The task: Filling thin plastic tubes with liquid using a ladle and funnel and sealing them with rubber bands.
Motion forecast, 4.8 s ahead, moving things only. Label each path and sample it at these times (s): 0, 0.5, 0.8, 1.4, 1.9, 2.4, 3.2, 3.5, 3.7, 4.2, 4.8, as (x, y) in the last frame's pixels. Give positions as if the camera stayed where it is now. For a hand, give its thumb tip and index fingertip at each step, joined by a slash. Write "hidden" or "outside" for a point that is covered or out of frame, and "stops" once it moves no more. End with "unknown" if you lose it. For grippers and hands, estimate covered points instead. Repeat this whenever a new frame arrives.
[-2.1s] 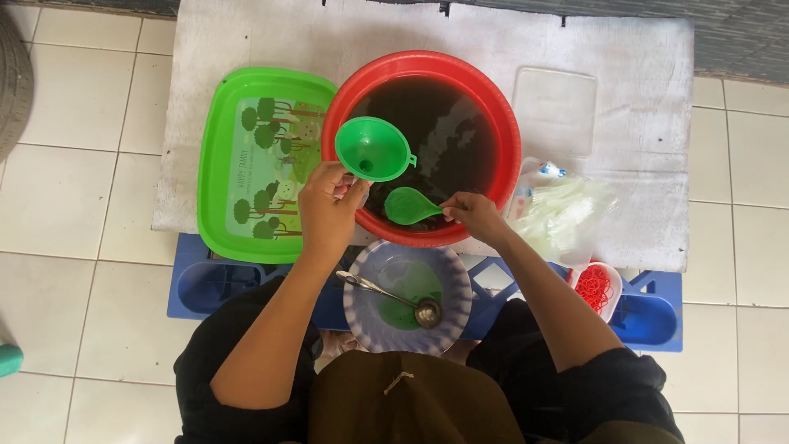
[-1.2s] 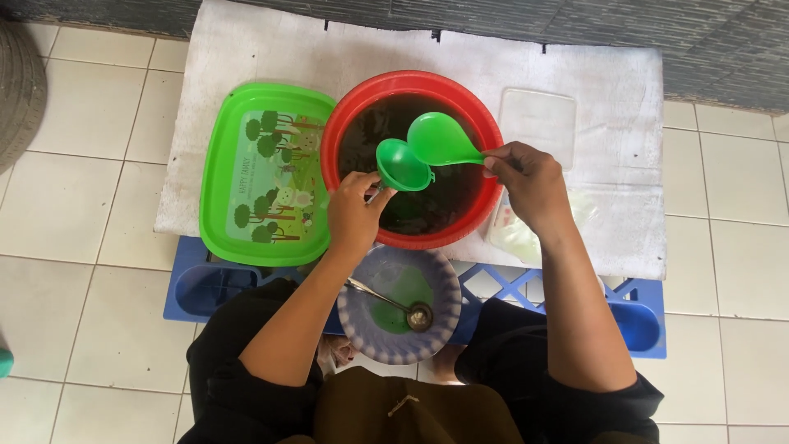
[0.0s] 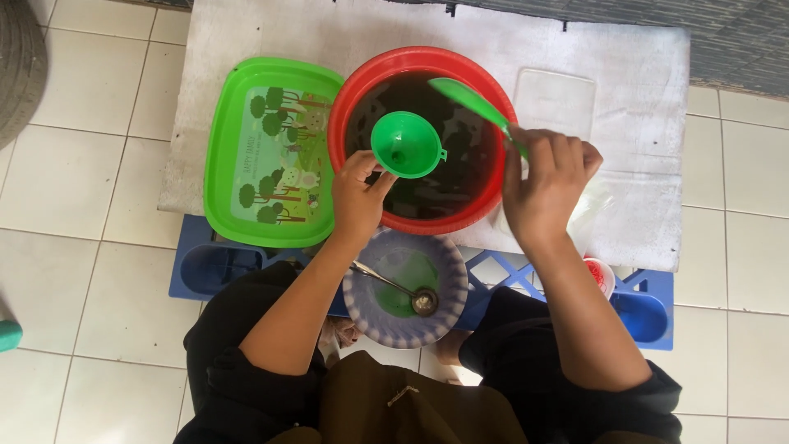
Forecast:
green plastic funnel: (406, 144) (404, 146) (397, 142) (368, 123) (405, 142) (411, 151) (410, 142) (405, 138) (402, 138) (397, 136) (376, 125)
green plastic ladle: (475, 104) (443, 187) (424, 203) (431, 158) (478, 111) (449, 132) (430, 142) (471, 122) (450, 170) (420, 203) (449, 143)
thin clear plastic tube: hidden hidden hidden hidden (390, 189) (394, 187) (399, 184) (393, 183) (391, 183) (388, 181) (373, 174)
left hand: (399, 167)/(398, 160) (397, 166)/(397, 159) (394, 166)/(389, 156) (368, 148)/(363, 137) (403, 165)/(399, 158) (411, 166)/(409, 157) (408, 162)/(406, 153) (401, 163)/(400, 153) (399, 162)/(398, 152) (394, 162)/(391, 152) (377, 152)/(373, 138)
right hand: (511, 142)/(514, 138) (466, 190)/(468, 191) (453, 201)/(451, 201) (470, 169)/(462, 165) (522, 134)/(519, 131) (495, 148)/(492, 146) (482, 163)/(479, 161) (494, 150)/(502, 141) (474, 180)/(477, 176) (450, 197)/(447, 199) (488, 153)/(483, 148)

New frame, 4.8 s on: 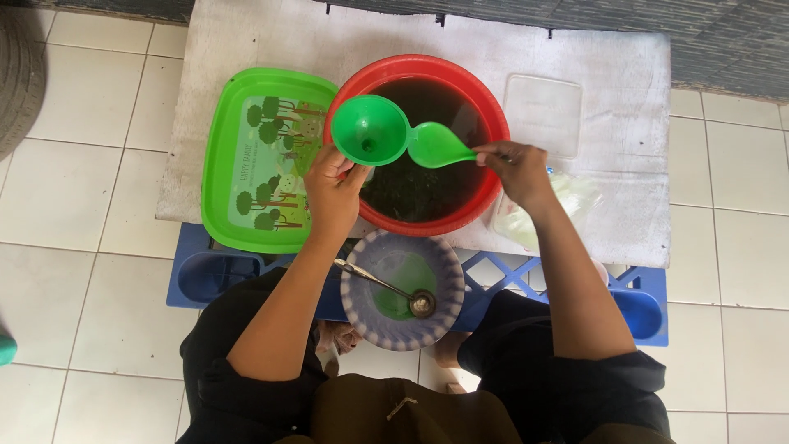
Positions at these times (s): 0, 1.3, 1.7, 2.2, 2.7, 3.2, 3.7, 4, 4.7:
green plastic funnel: (370, 130) (412, 152) (404, 145) (394, 141) (372, 128) (382, 134) (416, 155) stops
green plastic ladle: (441, 147) (430, 142) (468, 131) (431, 196) (414, 207) (447, 155) (480, 122) (466, 131) (450, 130)
thin clear plastic tube: (367, 176) (399, 193) (389, 188) (386, 185) (369, 175) (375, 180) (403, 198) stops
left hand: (372, 155)/(367, 142) (409, 171)/(406, 163) (400, 169)/(399, 160) (392, 165)/(388, 156) (374, 152)/(370, 142) (384, 157)/(379, 148) (414, 174)/(410, 168) stops
right hand: (479, 156)/(474, 151) (478, 155)/(476, 153) (495, 151)/(498, 140) (457, 199)/(454, 196) (443, 202)/(439, 201) (488, 165)/(478, 158) (534, 136)/(525, 131) (516, 140)/(508, 138) (504, 141)/(500, 135)

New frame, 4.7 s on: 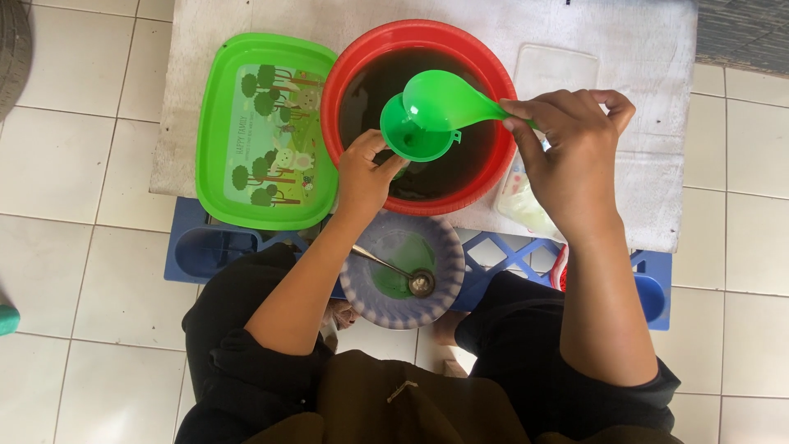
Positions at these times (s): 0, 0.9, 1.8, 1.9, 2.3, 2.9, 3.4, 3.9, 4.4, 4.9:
green plastic funnel: (414, 131) (400, 118) (364, 93) (372, 98) (404, 119) (418, 135) (415, 134) (414, 133) (415, 129) (409, 127)
green plastic ladle: (450, 102) (442, 157) (422, 158) (437, 138) (477, 103) (466, 108) (461, 107) (455, 108) (449, 113) (490, 208)
thin clear plastic tube: (398, 173) (388, 166) (361, 147) (365, 151) (388, 169) (403, 177) (402, 176) (402, 173) (398, 172) (390, 175)
left hand: (413, 147)/(413, 141) (397, 141)/(397, 135) (365, 117)/(363, 109) (371, 124)/(369, 116) (400, 146)/(396, 140) (417, 152)/(414, 150) (415, 150)/(413, 144) (414, 151)/(412, 145) (408, 152)/(408, 141) (403, 152)/(402, 147)
right hand: (509, 115)/(505, 108) (464, 168)/(465, 161) (459, 163)/(452, 157) (480, 146)/(471, 139) (525, 121)/(516, 114) (521, 118)/(512, 114) (510, 121)/(506, 118) (508, 123)/(506, 117) (498, 121)/(493, 117) (538, 208)/(530, 208)

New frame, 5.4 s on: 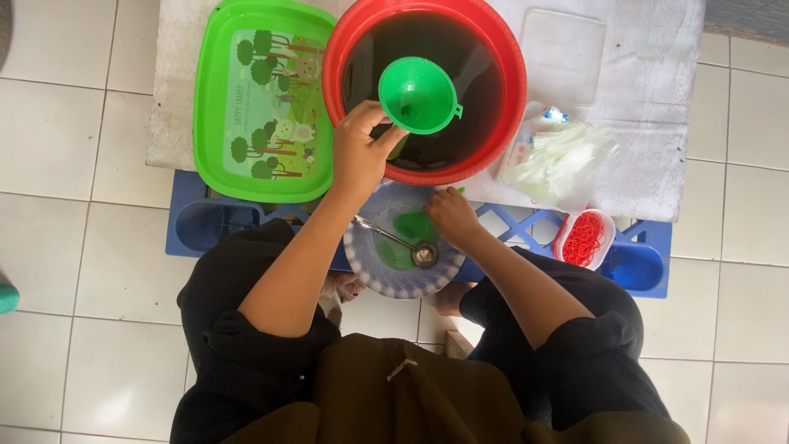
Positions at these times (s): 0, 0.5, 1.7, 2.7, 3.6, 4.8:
green plastic funnel: (418, 95) (428, 102) (473, 148) (422, 242) stops
green plastic ladle: (419, 223) (431, 212) stops
thin clear plastic tube: (397, 146) (403, 149) (415, 130) (430, 145) (444, 137) (431, 171)
left hand: (409, 124)/(406, 115) (419, 125)/(417, 119) (418, 113)/(427, 106) (437, 126)/(443, 118) (453, 127)/(458, 130) (430, 104)/(437, 125)
right hand: (437, 213)/(432, 214) (472, 135)/(477, 118) (494, 165)/(489, 161) (441, 137)/(443, 120) (443, 130)/(447, 127) (416, 193)/(436, 182)

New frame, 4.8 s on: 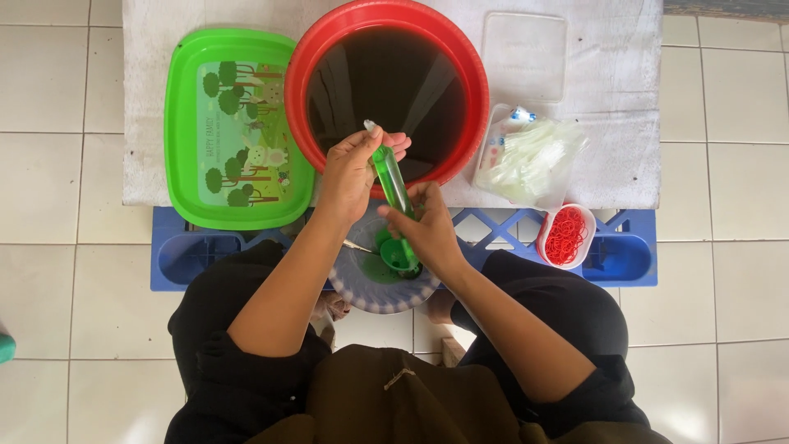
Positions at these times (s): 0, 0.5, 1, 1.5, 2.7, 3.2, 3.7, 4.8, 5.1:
thin clear plastic tube: (393, 189) (396, 205) (394, 183) (407, 209) (383, 198) (379, 197) (380, 195) (396, 233) (363, 227)
small tub of red rubber bands: (566, 236) (566, 236) (566, 236) (566, 236) (504, 235) (499, 228) (524, 243) (504, 253) (504, 253)
red rubber band: hidden hidden hidden hidden hidden hidden hidden (434, 192) (395, 192)
left hand: (382, 125)/(392, 144) (381, 127)/(393, 144) (377, 128)/(390, 140) (383, 135)/(395, 144) (372, 132)/(383, 141) (368, 132)/(379, 141) (370, 131)/(381, 140) (424, 185)/(429, 186) (390, 189)/(389, 197)
right hand: (381, 212)/(403, 197) (404, 192)/(381, 220) (391, 217)/(412, 206) (421, 219)/(394, 230) (480, 245)/(482, 246) (477, 234)/(481, 236) (501, 243)/(509, 248) (445, 187)/(448, 187) (400, 190)/(404, 187)

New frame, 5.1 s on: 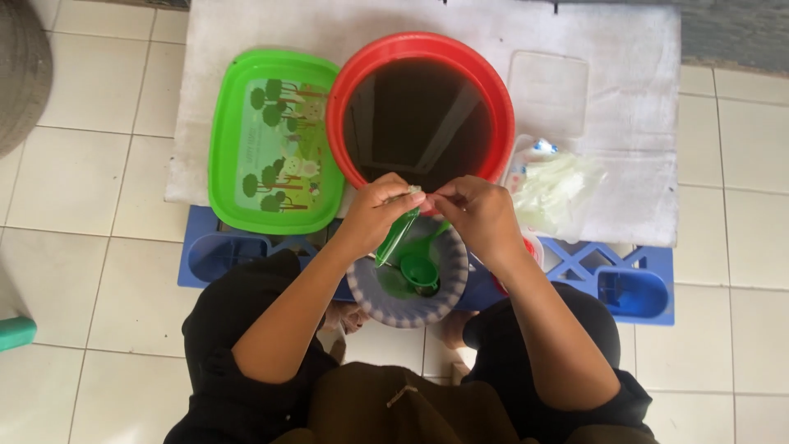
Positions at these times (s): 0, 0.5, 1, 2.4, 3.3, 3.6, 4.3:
thin clear plastic tube: (397, 231) (379, 183) (514, 150) (394, 225) (513, 129) (402, 190) (394, 198)
red rubber band: (429, 201) (396, 190) hidden (446, 167) (430, 184) (425, 189) hidden
left hand: (426, 198)/(423, 205) (380, 166)/(392, 172) (484, 183)/(478, 200) (432, 162)/(430, 184) (459, 173)/(456, 194) (422, 160)/(421, 179) (396, 179)/(396, 191)
right hand: (434, 200)/(437, 198) (412, 202)/(408, 209) (457, 196)/(456, 219) (476, 157)/(472, 171) (439, 194)/(432, 208) (424, 206)/(431, 209) (403, 197)/(396, 197)

